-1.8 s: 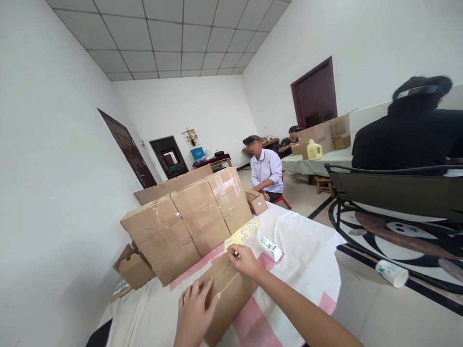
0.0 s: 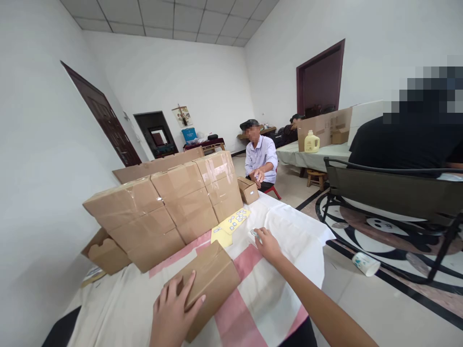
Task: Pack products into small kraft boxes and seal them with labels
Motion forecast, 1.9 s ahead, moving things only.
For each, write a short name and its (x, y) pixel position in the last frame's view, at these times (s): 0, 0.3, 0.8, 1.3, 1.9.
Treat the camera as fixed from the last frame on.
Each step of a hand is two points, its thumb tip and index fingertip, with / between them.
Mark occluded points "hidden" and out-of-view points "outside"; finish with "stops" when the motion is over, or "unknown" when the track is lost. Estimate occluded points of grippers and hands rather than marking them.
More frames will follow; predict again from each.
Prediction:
small kraft box: (205, 286) (202, 281) (197, 277) (194, 274) (191, 276)
right hand: (258, 237)/(253, 231) (257, 239)/(253, 233) (256, 236)/(259, 237) stops

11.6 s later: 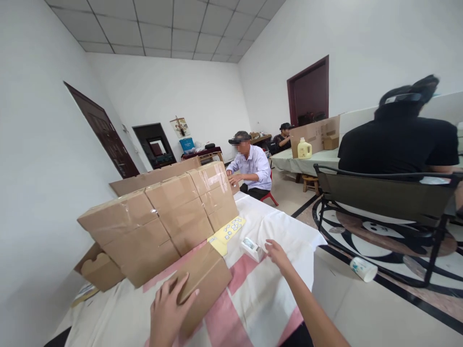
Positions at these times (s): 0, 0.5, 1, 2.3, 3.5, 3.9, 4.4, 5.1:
small kraft box: (198, 285) (198, 281) (197, 282) (196, 281) (195, 283) (190, 287) (186, 279) (186, 279)
piece of clear tape: hidden hidden hidden hidden hidden (226, 270) (187, 304) (185, 346)
left hand: (191, 287)/(187, 274) (192, 289)/(185, 276) (192, 289)/(185, 275) (191, 292)/(184, 277) (194, 290)/(187, 276) (182, 284)/(182, 274) (189, 309)/(189, 299) outside
right hand: (264, 242)/(263, 240) (259, 249)/(264, 257) (259, 253)/(263, 259) (260, 251)/(263, 257) (256, 249)/(259, 254) (229, 266)/(239, 275) (190, 309)/(197, 324) (194, 340)/outside

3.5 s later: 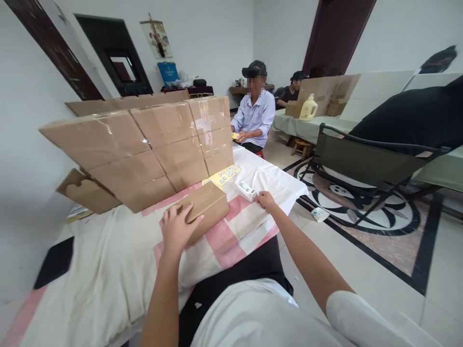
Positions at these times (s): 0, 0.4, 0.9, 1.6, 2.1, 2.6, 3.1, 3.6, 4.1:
small kraft box: (200, 211) (198, 212) (196, 206) (196, 206) (198, 206) (200, 202) (201, 202) (200, 202) (196, 199)
piece of clear tape: hidden (231, 203) (203, 222) (201, 248) (165, 234) (177, 209) stops
left hand: (199, 216)/(191, 206) (192, 209)/(190, 203) (204, 226)/(204, 219) (189, 250)/(193, 252) (162, 232)/(159, 241) (181, 211)/(174, 215) (182, 213)/(175, 213) (182, 207)/(183, 202) (181, 205)/(183, 202)
right hand: (253, 192)/(254, 197) (234, 201)/(243, 208) (207, 225)/(214, 235) (206, 245)/(215, 251) (183, 206)/(177, 199) (183, 209)/(178, 203) (184, 209)/(179, 204) (186, 211)/(180, 212) (186, 224)/(179, 218)

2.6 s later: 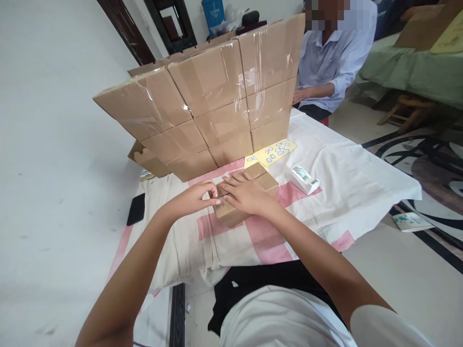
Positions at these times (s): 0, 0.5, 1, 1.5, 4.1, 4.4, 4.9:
small kraft box: (245, 194) (244, 193) (243, 194) (243, 191) (308, 113) (304, 111) (297, 107)
blue and yellow printed packet: (146, 174) (146, 174) (146, 174) (146, 174) hidden hidden (130, 175)
left hand: (222, 200)/(215, 201) (224, 199)/(216, 197) (224, 192)/(225, 184) (222, 189)/(225, 184) unknown
right hand: (224, 196)/(220, 186) (225, 195)/(221, 187) (228, 199)/(221, 198) (227, 214)/(220, 205) (303, 119)/(322, 107) unknown

